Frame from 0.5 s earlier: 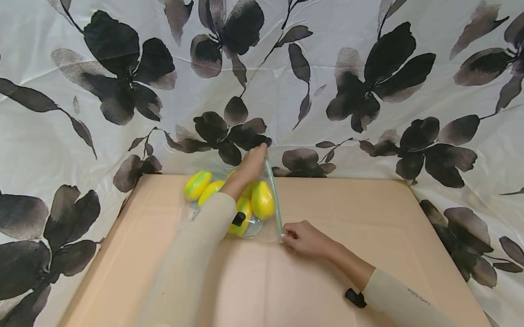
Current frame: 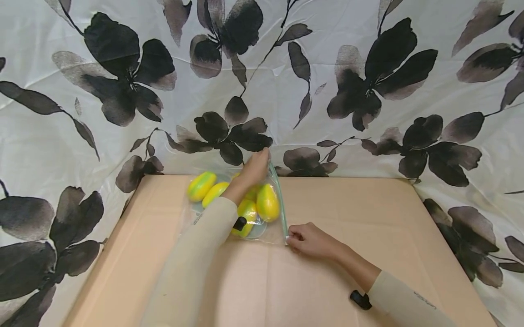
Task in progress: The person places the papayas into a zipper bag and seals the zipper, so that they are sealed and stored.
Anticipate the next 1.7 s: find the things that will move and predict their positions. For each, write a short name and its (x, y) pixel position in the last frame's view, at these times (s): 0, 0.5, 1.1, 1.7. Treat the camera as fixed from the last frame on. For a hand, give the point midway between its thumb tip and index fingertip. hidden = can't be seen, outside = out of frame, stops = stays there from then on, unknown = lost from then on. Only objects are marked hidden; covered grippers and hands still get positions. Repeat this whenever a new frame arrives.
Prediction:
left hand: (268, 160) (273, 166) (272, 171) unknown
right hand: (288, 245) (289, 245) (289, 211) unknown

